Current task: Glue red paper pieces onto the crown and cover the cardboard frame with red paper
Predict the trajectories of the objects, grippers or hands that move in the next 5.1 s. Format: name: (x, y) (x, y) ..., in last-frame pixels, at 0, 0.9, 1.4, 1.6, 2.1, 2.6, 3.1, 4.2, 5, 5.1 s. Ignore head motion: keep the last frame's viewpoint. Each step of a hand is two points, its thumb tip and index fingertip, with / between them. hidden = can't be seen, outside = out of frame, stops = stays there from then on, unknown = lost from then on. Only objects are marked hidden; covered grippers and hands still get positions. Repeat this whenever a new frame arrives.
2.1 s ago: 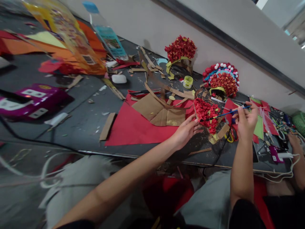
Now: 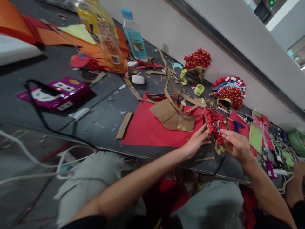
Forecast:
thin blue paintbrush: (220, 130) (230, 133) (232, 128) (236, 125) (239, 123) (238, 121) (238, 121) (263, 113) (254, 119) (255, 120)
left hand: (211, 131)/(212, 122) (211, 130)/(211, 122) (211, 130)/(211, 122) (211, 130)/(211, 122) (211, 130)/(211, 121) (211, 130)/(211, 121) (211, 131)/(211, 122) (201, 130)/(204, 128) stops
right hand: (222, 139)/(221, 141) (240, 140)/(245, 147) (246, 128)/(255, 130) (249, 125)/(257, 128) (251, 120)/(260, 123) (249, 117)/(256, 120) (248, 117)/(253, 118) (277, 111)/(274, 113) (260, 117)/(260, 118) (261, 117)/(260, 118)

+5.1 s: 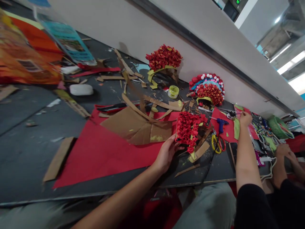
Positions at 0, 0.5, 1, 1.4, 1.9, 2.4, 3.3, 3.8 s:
thin blue paintbrush: (237, 113) (246, 107) (218, 117) (194, 130) (191, 145) (209, 117) (207, 102) (194, 122)
right hand: (242, 110)/(242, 111) (256, 104)/(252, 106) (224, 118)/(224, 116) (199, 137)/(193, 133) (201, 158)/(192, 156) (217, 109)/(216, 109) (212, 89)/(213, 94) (198, 124)/(193, 121)

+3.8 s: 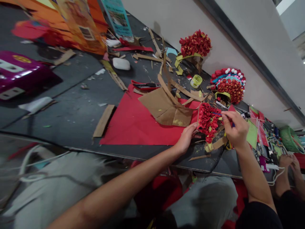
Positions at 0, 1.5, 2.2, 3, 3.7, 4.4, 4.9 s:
thin blue paintbrush: (220, 114) (230, 103) (231, 98) (230, 103) (237, 109) (223, 101) (231, 102)
right hand: (223, 117)/(219, 114) (235, 95)/(235, 99) (236, 90)/(235, 93) (238, 95)/(238, 98) (242, 101)/(242, 104) (226, 98)/(221, 97) (240, 95)/(239, 97)

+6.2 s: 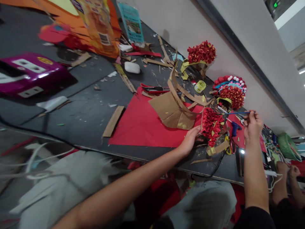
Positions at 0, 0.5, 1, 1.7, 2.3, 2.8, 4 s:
thin blue paintbrush: (235, 114) (246, 131) (242, 130) (245, 131) (259, 139) (249, 136) (245, 135)
left hand: (203, 129)/(205, 128) (202, 146)/(206, 137) (218, 155)/(209, 138) (212, 151)/(206, 140) unknown
right hand: (252, 111)/(250, 112) (259, 134)/(256, 135) (255, 135)/(251, 135) (260, 137)/(255, 136) (276, 146)/(271, 146) (264, 140)/(259, 139) (261, 138)/(256, 139)

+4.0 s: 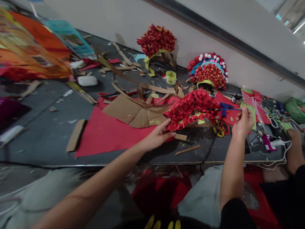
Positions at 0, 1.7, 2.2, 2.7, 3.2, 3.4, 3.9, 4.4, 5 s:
thin blue paintbrush: (228, 109) (249, 96) (243, 99) (254, 104) (237, 108) (231, 108) (225, 108) (228, 110) (230, 112)
right hand: (245, 106)/(242, 110) (260, 97)/(258, 97) (249, 95)/(248, 95) (268, 103)/(266, 104) (252, 109)/(250, 111) (246, 107)/(245, 110) (242, 109)/(241, 109) (244, 110)/(243, 111) (243, 111)/(243, 112)

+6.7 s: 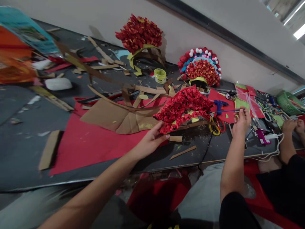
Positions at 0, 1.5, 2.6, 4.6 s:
right hand: (241, 109)/(241, 108) (243, 108)/(242, 108) (248, 108)/(245, 110) (234, 119)/(233, 116)

